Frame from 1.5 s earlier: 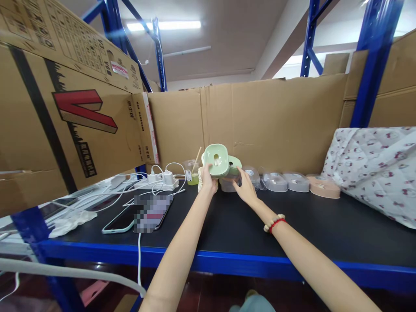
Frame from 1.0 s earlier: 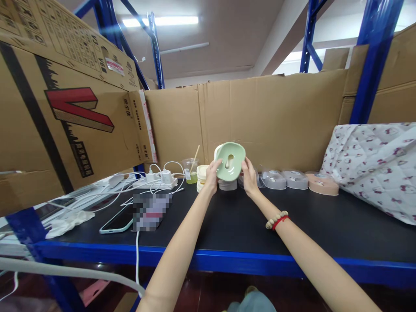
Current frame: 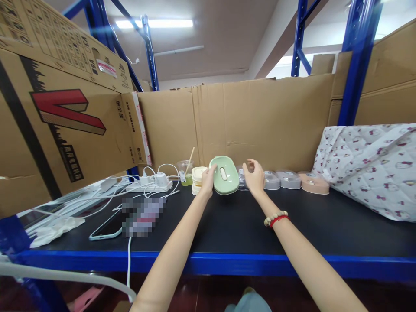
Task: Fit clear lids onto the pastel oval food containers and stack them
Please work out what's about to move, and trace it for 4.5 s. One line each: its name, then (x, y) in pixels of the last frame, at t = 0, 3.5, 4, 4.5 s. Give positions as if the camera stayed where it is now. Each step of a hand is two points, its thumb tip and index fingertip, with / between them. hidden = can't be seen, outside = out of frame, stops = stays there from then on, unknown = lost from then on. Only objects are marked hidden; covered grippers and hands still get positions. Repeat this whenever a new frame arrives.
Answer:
green oval slotted container: (224, 174) (224, 170) (225, 175) (217, 164)
clear oval lid with sticker: (242, 176) (225, 166) (226, 172) (218, 160)
right hand: (244, 166)/(246, 163) (219, 185)/(225, 161) (221, 184)/(221, 165) (221, 168)/(228, 162)

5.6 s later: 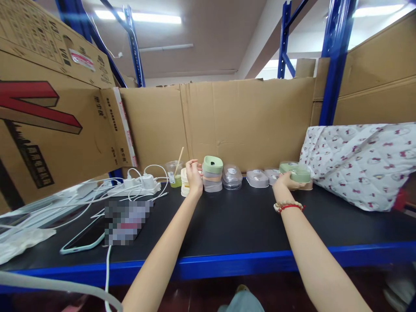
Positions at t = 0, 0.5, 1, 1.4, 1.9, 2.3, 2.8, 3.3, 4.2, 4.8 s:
green oval slotted container: (213, 164) (213, 164) (213, 164) (213, 164) (213, 165) (200, 168) (216, 169) (207, 172) (209, 174) (209, 175)
cream oval container base: (185, 173) (185, 173) (185, 173) (186, 173) (191, 173) (186, 165) (198, 177) (212, 188) stops
left hand: (194, 164)/(196, 161) (194, 164)/(196, 162) (193, 171)/(194, 166) (187, 176)/(187, 175) (187, 171)/(186, 169) (187, 163)/(186, 165) (208, 162)/(206, 163) (201, 169)/(203, 170) (201, 173)/(202, 175) (201, 173)/(203, 174)
right hand: (287, 174)/(302, 175) (286, 176)/(306, 178) (261, 168)/(265, 160) (216, 184)/(213, 168) (217, 180)/(214, 173) (209, 182)/(202, 176) (217, 169)/(221, 165) (226, 179)/(229, 169) (230, 175)/(231, 173) (226, 184)/(232, 175)

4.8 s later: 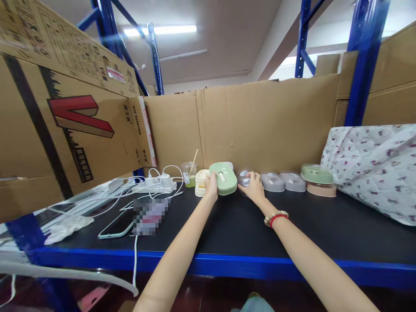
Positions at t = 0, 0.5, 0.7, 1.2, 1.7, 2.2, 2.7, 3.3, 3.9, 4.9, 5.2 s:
green oval slotted container: (223, 177) (224, 176) (226, 173) (225, 171) (228, 177) (227, 176) (230, 178) (228, 175) (232, 176) stops
clear oval lid with sticker: (246, 178) (242, 165) (226, 169) (225, 168) (228, 174) (226, 174) (230, 174) (228, 171) (232, 172) stops
right hand: (239, 186)/(245, 178) (238, 174)/(245, 165) (224, 185)/(227, 169) (229, 175)/(235, 165) (239, 170)/(235, 170) (236, 169)/(233, 170) (243, 168)/(236, 171) (235, 170)/(233, 171) (243, 168)/(238, 173) (245, 167)/(237, 169) (243, 168)/(238, 169)

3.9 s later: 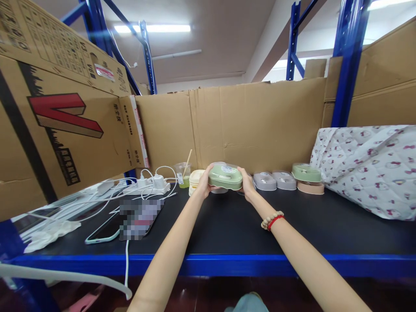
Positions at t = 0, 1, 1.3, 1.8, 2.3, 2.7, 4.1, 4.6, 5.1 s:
green oval slotted container: (226, 176) (225, 175) (225, 174) (233, 167) (282, 175) (284, 172) stops
clear oval lid with sticker: (226, 172) (226, 170) (226, 169) (234, 163) (282, 171) (284, 168) stops
left hand: (212, 166)/(217, 169) (212, 164)/(218, 166) (212, 164)/(218, 165) (209, 160)/(216, 162) (209, 166)/(213, 166) (208, 167)/(213, 166) (202, 176)/(201, 174) (201, 177)/(195, 175) (199, 175)/(194, 171)
right hand: (237, 168)/(231, 173) (238, 167)/(231, 168) (237, 168)/(232, 169) (249, 164)/(244, 162) (280, 171)/(294, 178) (275, 175)/(291, 175) (236, 189)/(235, 180) (221, 187)/(215, 173) (224, 183)/(218, 179)

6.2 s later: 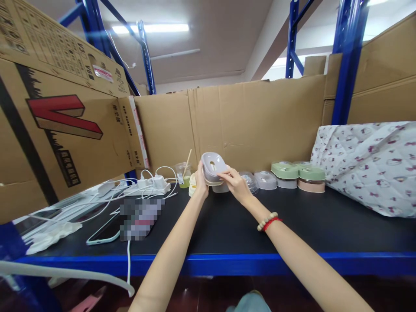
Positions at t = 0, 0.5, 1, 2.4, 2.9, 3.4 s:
lavender oval slotted container: (214, 166) (217, 167) (224, 166) (227, 169) (245, 163) (242, 165)
cream oval container base: (208, 175) (217, 183) (224, 185) hidden hidden hidden
right hand: (224, 177)/(214, 175) (221, 175)/(224, 170) (227, 171)/(225, 172) (232, 165)/(232, 168) (251, 169)/(248, 171) (247, 170)/(246, 172)

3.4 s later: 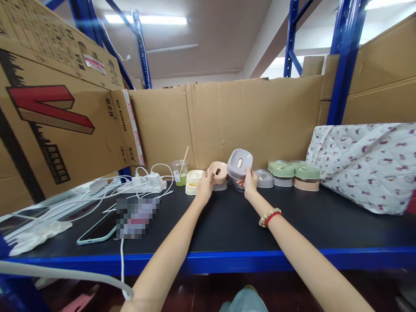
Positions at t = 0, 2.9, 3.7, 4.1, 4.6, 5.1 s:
lavender oval slotted container: (240, 163) hidden (217, 171) (217, 171) (223, 175) (226, 177)
clear oval lid with sticker: (239, 184) (218, 165) (215, 165) (215, 166) (223, 171) (226, 172)
right hand: (245, 168)/(244, 171) (227, 169)/(230, 157) (219, 173)/(225, 161) (223, 167)/(223, 170) (233, 165)/(234, 176) (237, 164)/(233, 173)

